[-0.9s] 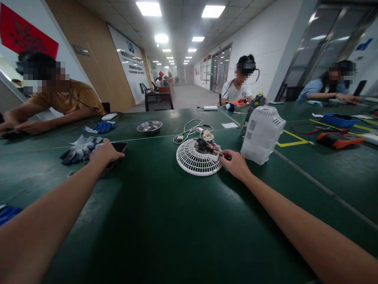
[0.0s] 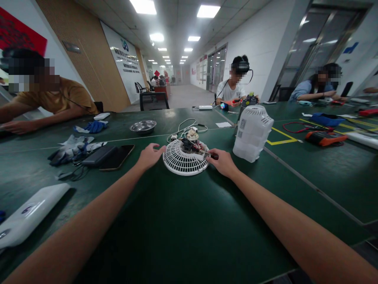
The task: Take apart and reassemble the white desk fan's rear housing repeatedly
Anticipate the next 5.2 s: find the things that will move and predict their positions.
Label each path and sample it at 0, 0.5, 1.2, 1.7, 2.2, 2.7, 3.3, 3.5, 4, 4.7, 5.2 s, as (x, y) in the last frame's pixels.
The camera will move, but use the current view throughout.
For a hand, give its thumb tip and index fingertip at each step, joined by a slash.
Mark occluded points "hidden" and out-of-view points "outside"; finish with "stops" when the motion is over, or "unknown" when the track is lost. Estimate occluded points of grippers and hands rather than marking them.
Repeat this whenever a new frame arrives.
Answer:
white fan grille with motor: (186, 156) (181, 169) (181, 168) (181, 168) (176, 171) (177, 173) (180, 174) (180, 176) (179, 182) (178, 190) (177, 190)
white vented motor housing: (257, 121) (257, 121) (257, 123) (260, 119) (217, 137) (212, 144) (194, 143) (184, 153) (185, 157) (185, 163) (185, 164)
left hand: (164, 147)/(158, 147) (160, 157)/(159, 162) (160, 156)/(161, 163) (160, 157)/(161, 163) (156, 159)/(155, 165) (154, 161)/(155, 166) (157, 161)/(157, 166) (157, 162)/(156, 167) (172, 171)/(171, 153) (177, 177)/(174, 164) (177, 180)/(173, 163)
right hand: (207, 158)/(206, 153) (203, 164)/(203, 164) (252, 134)/(272, 121) (253, 133)/(278, 118) (219, 147)/(222, 145) (224, 144)/(215, 148) (201, 151)/(203, 143) (190, 168)/(196, 144) (192, 172)/(193, 146) (194, 176)/(192, 149) (192, 178)/(192, 150)

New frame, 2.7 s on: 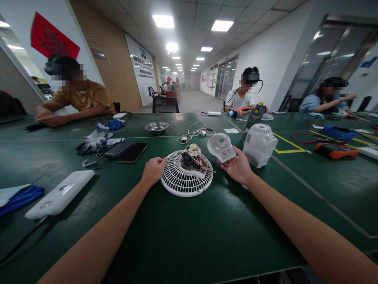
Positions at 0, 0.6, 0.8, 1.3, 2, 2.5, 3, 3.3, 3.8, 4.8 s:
white fan grille with motor: (187, 172) (190, 173) (190, 174) (193, 175) (193, 182) (191, 183) (191, 186) (191, 186) (193, 181) (196, 180)
white vented motor housing: (221, 148) (206, 144) (197, 152) (198, 155) (199, 160) stops
left hand: (167, 158)/(167, 163) (170, 159)/(169, 164) (170, 159)/(168, 165) (185, 167)/(184, 151) (189, 173)/(186, 162) (188, 175)/(185, 161) (191, 177)/(188, 163) (190, 178)/(189, 165) (186, 172)/(187, 154) (193, 184)/(190, 148)
right hand: (232, 147)/(224, 151) (212, 152)/(213, 146) (201, 166)/(207, 146) (203, 169)/(205, 147) (204, 173)/(204, 149) (203, 175)/(204, 150) (202, 178)/(202, 149) (202, 178)/(201, 149) (203, 179)/(204, 147) (208, 181)/(201, 152)

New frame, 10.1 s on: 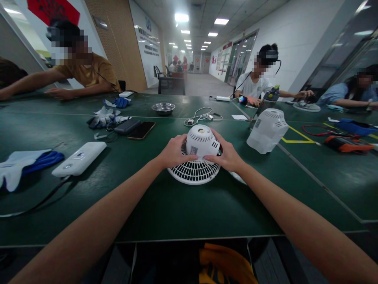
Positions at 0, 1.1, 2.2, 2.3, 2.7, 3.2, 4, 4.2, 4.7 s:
white fan grille with motor: (194, 163) (206, 133) (201, 146) (200, 146) (197, 146) stops
white vented motor housing: (202, 143) (218, 141) (226, 132) (235, 131) (239, 138) stops
white vented motor housing: (273, 123) (273, 123) (273, 123) (273, 123) (273, 123) (270, 123) (267, 123) (278, 114) (254, 113)
stack of white housings: (265, 135) (265, 135) (265, 135) (265, 135) (265, 135) (263, 134) (262, 134) (269, 125) (245, 126)
left hand: (197, 157)/(194, 139) (170, 128)/(182, 134) (187, 139)/(184, 140) stops
right hand: (205, 158)/(209, 126) (224, 135)/(213, 133) (221, 140)/(232, 126) (228, 140)/(238, 126) (246, 133)/(252, 122) (258, 136)/(282, 122) (254, 139)/(273, 133) (258, 132)/(280, 127) (238, 134)/(254, 128)

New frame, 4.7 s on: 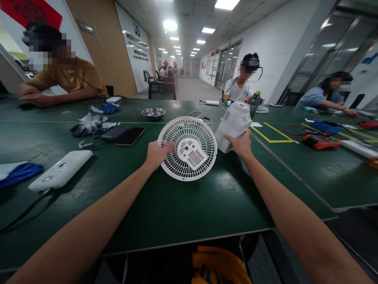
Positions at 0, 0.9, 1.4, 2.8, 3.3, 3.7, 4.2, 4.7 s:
white vented motor housing: (239, 117) (265, 117) (262, 118) hidden (269, 115) (259, 112) (218, 135) (214, 137)
stack of white housings: (230, 129) (255, 130) (255, 132) (253, 134) stops
right hand: (225, 136)/(239, 130) (248, 135)/(267, 130) (249, 135)/(270, 126) unknown

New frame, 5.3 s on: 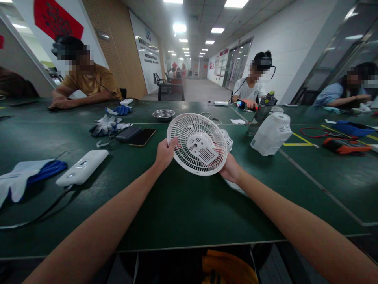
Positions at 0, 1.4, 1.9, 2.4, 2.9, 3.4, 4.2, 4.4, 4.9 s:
white fan grille with motor: (197, 144) (194, 163) (194, 162) (194, 162) (195, 162) (194, 162) (196, 166) (195, 167) (192, 171)
white vented motor housing: (227, 140) (224, 140) (228, 136) (220, 134) (220, 136) (217, 132) (205, 142) (203, 142) (200, 143)
left hand: (177, 137)/(179, 142) (180, 145)/(181, 147) (180, 145)/(181, 147) (180, 145)/(180, 147) (179, 146)/(180, 147) (179, 146)/(179, 147) (192, 154)/(195, 135) (191, 158)/(192, 136) (192, 157)/(192, 143)
right hand: (214, 146)/(211, 147) (231, 139)/(236, 133) (239, 136)/(231, 139) (233, 134)/(227, 136) (231, 142)/(230, 140) (228, 135)/(228, 133) (212, 155)/(218, 135) (209, 159)/(217, 135) (206, 161)/(213, 135)

